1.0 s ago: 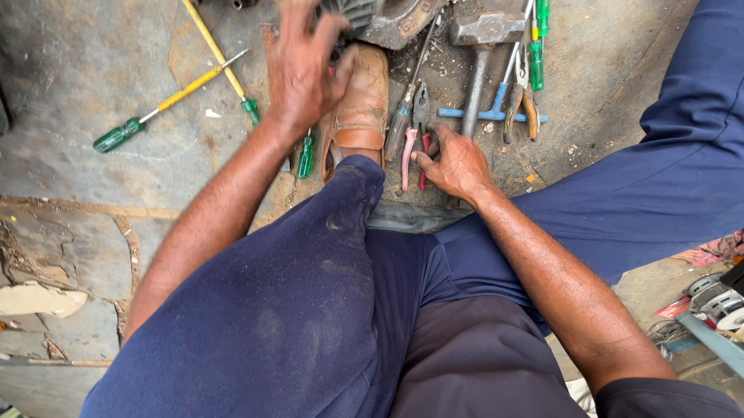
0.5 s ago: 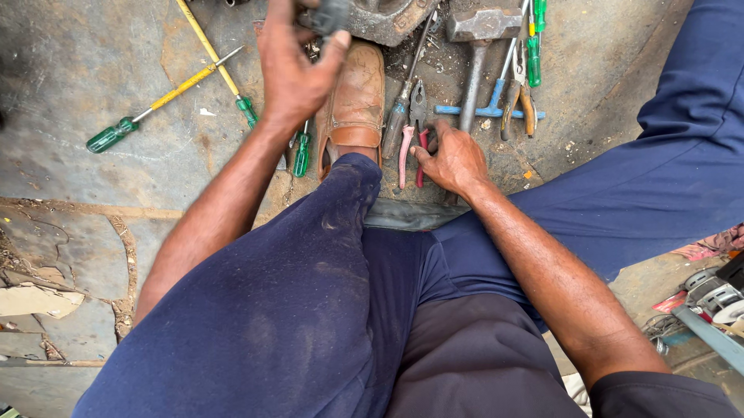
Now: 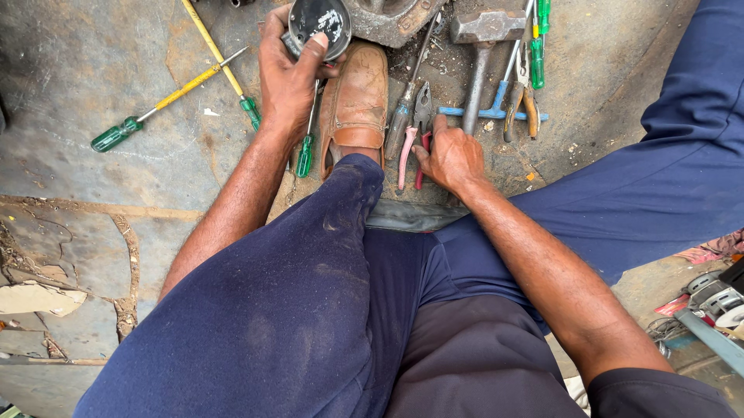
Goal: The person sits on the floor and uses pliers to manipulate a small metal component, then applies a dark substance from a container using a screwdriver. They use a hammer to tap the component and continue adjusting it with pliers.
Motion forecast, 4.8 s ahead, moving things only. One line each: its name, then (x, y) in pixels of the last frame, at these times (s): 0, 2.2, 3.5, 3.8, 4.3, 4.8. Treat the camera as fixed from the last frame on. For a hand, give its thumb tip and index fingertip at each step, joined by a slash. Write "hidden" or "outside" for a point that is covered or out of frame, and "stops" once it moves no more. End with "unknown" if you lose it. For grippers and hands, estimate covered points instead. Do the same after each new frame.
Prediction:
steel-handled hammer: (478, 75) (402, 66) (399, 72) (389, 63) stops
round black metal cover: (320, 27) hidden (334, 14) (335, 19) (338, 21) (333, 28)
right hand: (416, 149)/(440, 132) (408, 103)/(419, 100) (402, 112)/(419, 109) (396, 100)/(412, 103) stops

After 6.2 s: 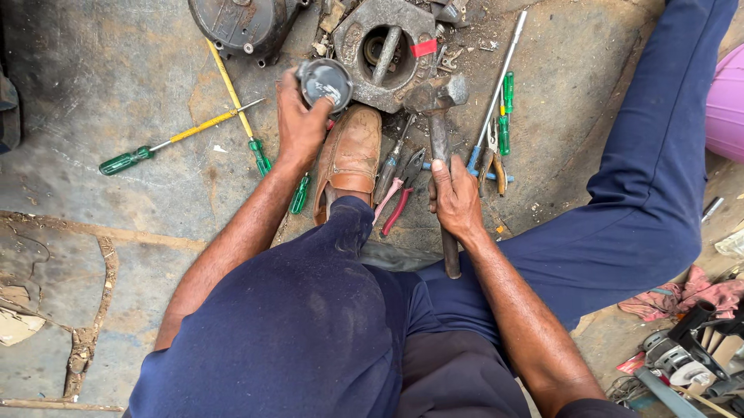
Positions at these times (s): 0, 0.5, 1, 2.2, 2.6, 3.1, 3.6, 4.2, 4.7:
steel-handled hammer: (438, 137) (438, 137) (404, 123) (411, 132) (399, 117) (401, 116) (414, 132) (397, 126) (398, 132)
round black metal cover: (325, 86) (348, 79) (371, 78) (361, 83) (357, 81) (368, 86) (366, 84) (360, 89) (360, 92)
left hand: (325, 96)/(310, 70) (345, 70)/(339, 63) (366, 61)/(364, 57) (347, 74)/(357, 65) (346, 58)/(367, 53) (364, 77)/(373, 59) (362, 66)/(376, 63) (355, 74)/(363, 70) (351, 75)/(360, 71)
right hand: (436, 162)/(437, 177) (435, 162)/(437, 176) (410, 158)/(419, 165) (405, 164)/(422, 163) (404, 149)/(418, 155) (404, 147)/(421, 158) (413, 163)/(422, 167) (398, 155)/(416, 159) (402, 163)/(418, 163)

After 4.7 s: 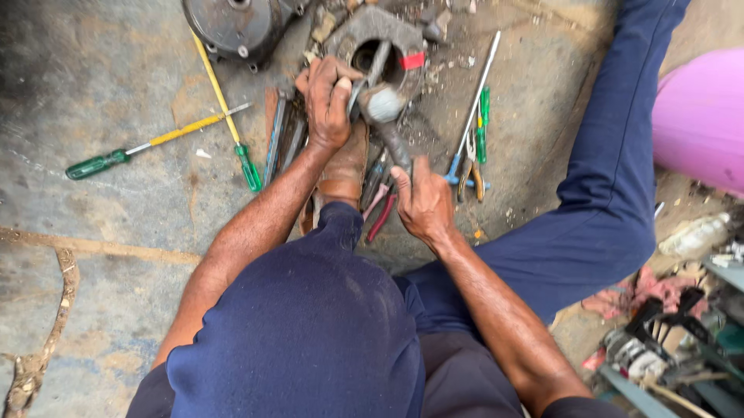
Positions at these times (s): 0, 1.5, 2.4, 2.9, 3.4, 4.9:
steel-handled hammer: (392, 138) (418, 136) (425, 143) (445, 179) stops
round black metal cover: (356, 99) (353, 90) (302, 56) (363, 106) (387, 129) (530, 254)
left hand: (348, 82)/(355, 79) (339, 74)/(344, 72) (264, 43)/(283, 43) (337, 93)/(361, 75) (371, 155)/(388, 93) (459, 201)/(495, 158)
right hand: (397, 167)/(411, 168) (415, 168)/(422, 176) (419, 167)/(418, 182) (412, 157)/(438, 130) (406, 146)/(417, 114) (531, 259)/(540, 255)

